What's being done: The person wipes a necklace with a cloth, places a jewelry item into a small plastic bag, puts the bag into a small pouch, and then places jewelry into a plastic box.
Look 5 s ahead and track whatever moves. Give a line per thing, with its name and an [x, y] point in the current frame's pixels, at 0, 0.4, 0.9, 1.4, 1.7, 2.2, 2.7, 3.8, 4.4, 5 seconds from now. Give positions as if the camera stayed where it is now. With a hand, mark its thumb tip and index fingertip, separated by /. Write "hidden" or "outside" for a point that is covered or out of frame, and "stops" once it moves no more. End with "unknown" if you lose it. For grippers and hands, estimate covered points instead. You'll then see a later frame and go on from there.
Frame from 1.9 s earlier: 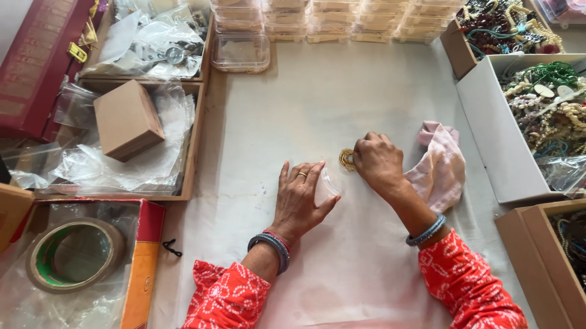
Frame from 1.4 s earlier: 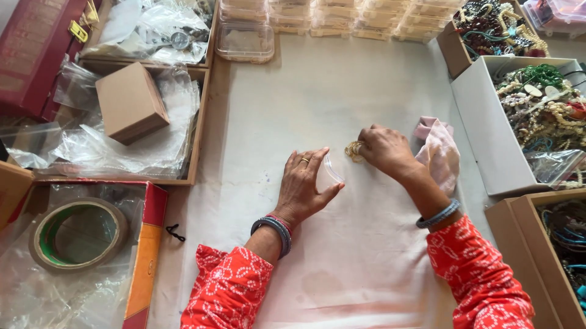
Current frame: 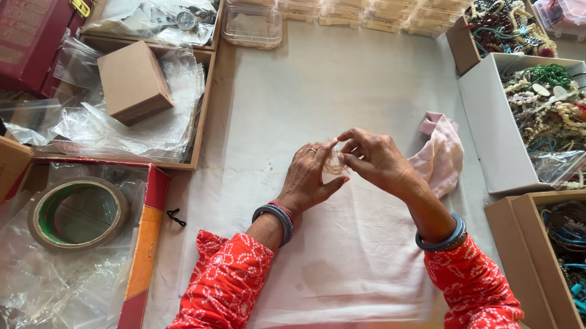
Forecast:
gold jewelry piece: [335, 164] [327, 170] [339, 171] [330, 169] [329, 170] [354, 128] [313, 154] stops
small clear plastic bag: [334, 164] [333, 165] [339, 168] [333, 162] [332, 164] [361, 123] [314, 151] stops
left hand: [349, 178]/[337, 139] [348, 175]/[333, 135] [336, 161]/[335, 154] [326, 153]/[330, 157] [326, 154]/[330, 159] [316, 143]/[315, 135] [322, 150]/[319, 139] [314, 208]/[311, 189] outside unknown
right hand: [341, 155]/[343, 142] [348, 152]/[350, 141] [351, 164]/[348, 147] [350, 162]/[345, 166] [344, 165]/[342, 165] [371, 127]/[368, 126] [374, 120]/[376, 112] [348, 129]/[342, 120] [340, 138]/[332, 129] [335, 135]/[330, 128]

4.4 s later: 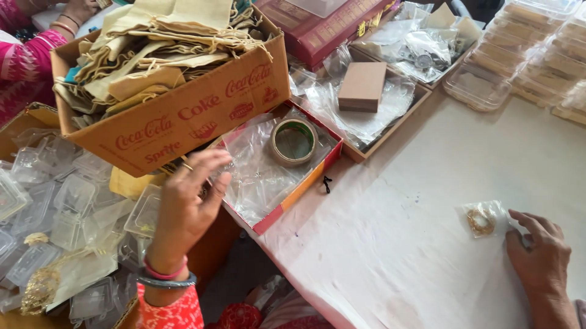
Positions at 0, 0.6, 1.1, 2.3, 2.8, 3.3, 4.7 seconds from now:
beige drawstring pouch: [200, 13] [200, 13] [200, 9] outside [183, 1] outside [441, 200]
left hand: [229, 176]/[228, 159] [130, 6]/outside [188, 14]/[187, 11] outside outside outside [448, 186]/[448, 186]

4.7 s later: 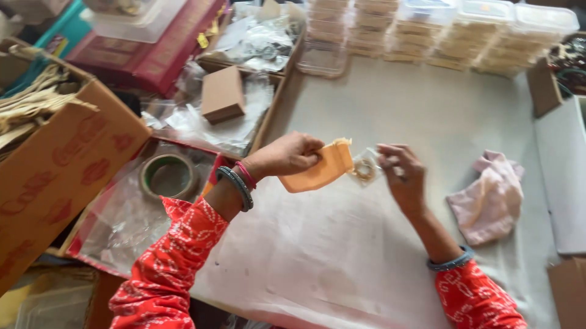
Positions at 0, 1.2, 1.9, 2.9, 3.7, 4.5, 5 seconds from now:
beige drawstring pouch: [319, 168] [340, 169] [340, 171] [332, 165] [339, 169] [347, 180] [351, 181]
left hand: [315, 155]/[318, 154] [359, 190]/[351, 141] [354, 194]/[357, 147] [343, 172]/[335, 173] [347, 185]/[346, 140] [362, 202]/[344, 147] [364, 205]/[349, 152]
right hand: [381, 157]/[380, 148] [360, 168]/[355, 161] [363, 171]/[356, 160] [356, 172]/[356, 160] [354, 180]/[350, 160] [367, 164]/[384, 148] [370, 168]/[380, 159]

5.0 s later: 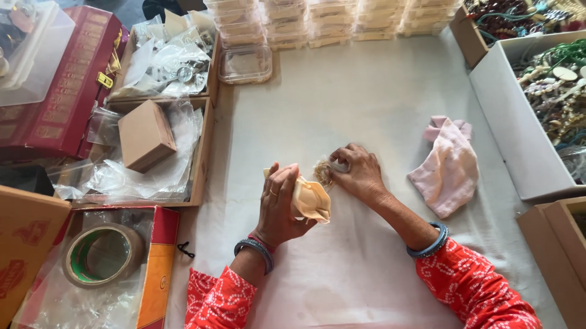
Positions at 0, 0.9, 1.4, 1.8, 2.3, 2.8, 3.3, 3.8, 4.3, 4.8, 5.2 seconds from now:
gold jewelry piece: [323, 173] [336, 160] [340, 157] hidden hidden hidden hidden hidden hidden hidden hidden
small clear plastic bag: [328, 170] [338, 158] [342, 155] [320, 181] hidden hidden hidden hidden hidden hidden hidden
beige drawstring pouch: [307, 196] [303, 187] [304, 188] [304, 185] [297, 186] [296, 187] [312, 170] [318, 174] [329, 184] [323, 188] [339, 181]
left hand: [327, 215]/[295, 169] [323, 205]/[293, 156] [323, 204]/[293, 155] [322, 201]/[293, 152] [326, 205]/[302, 155] [327, 203]/[300, 154] [293, 177]/[267, 142] [274, 159]/[263, 138] [289, 168]/[280, 141] [319, 187]/[324, 180] [323, 170]/[328, 160]
right hand: [326, 171]/[333, 158] [343, 155]/[346, 152] [347, 155]/[350, 148] [331, 182]/[331, 169] [314, 188]/[310, 178] [313, 187]/[307, 176] [329, 171]/[325, 166] [340, 170]/[335, 168] [346, 171]/[337, 167] [355, 161]/[346, 148] [360, 176]/[361, 159]

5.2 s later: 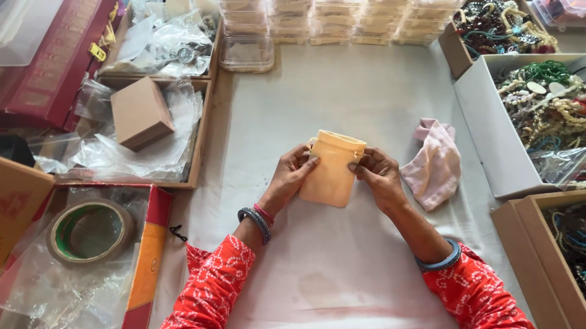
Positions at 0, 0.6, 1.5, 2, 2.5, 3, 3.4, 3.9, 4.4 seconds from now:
left hand: [318, 158]/[323, 150] [309, 158]/[319, 161] [311, 160]/[306, 130] [317, 155]/[316, 142] [315, 154]/[315, 154] [322, 160]/[320, 158] [322, 160]/[314, 142] [322, 164]/[319, 142] [329, 166]/[323, 144]
right hand: [351, 166]/[352, 151] [359, 171]/[348, 166] [344, 168]/[343, 163] [345, 166]/[345, 157] [348, 163]/[351, 157] [349, 163]/[350, 157] [352, 162]/[350, 159] [346, 168]/[344, 162] [343, 171]/[343, 159]

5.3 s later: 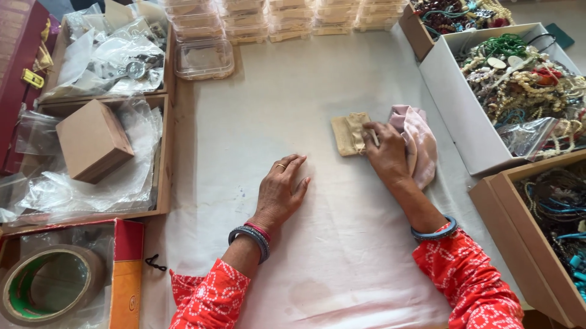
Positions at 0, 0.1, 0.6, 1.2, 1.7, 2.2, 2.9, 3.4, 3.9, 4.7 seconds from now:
beige drawstring pouch: [351, 133] [350, 133] [348, 136] [349, 135] [363, 129] [362, 130] [351, 125] stops
left hand: [307, 180]/[303, 156] [306, 180]/[303, 158] [305, 181]/[304, 163] [305, 180]/[304, 165] [305, 180]/[305, 165] [306, 180]/[306, 164] [306, 182]/[307, 167] [299, 186]/[301, 172] [228, 312]/[221, 276] outside
right hand: [362, 133]/[364, 125] [361, 134]/[363, 127] [355, 135]/[356, 121] [356, 140]/[354, 131] [373, 128]/[375, 119] [370, 130]/[369, 121] [352, 140]/[358, 115] [351, 132]/[345, 115] [351, 132]/[349, 123] [353, 130]/[352, 120]

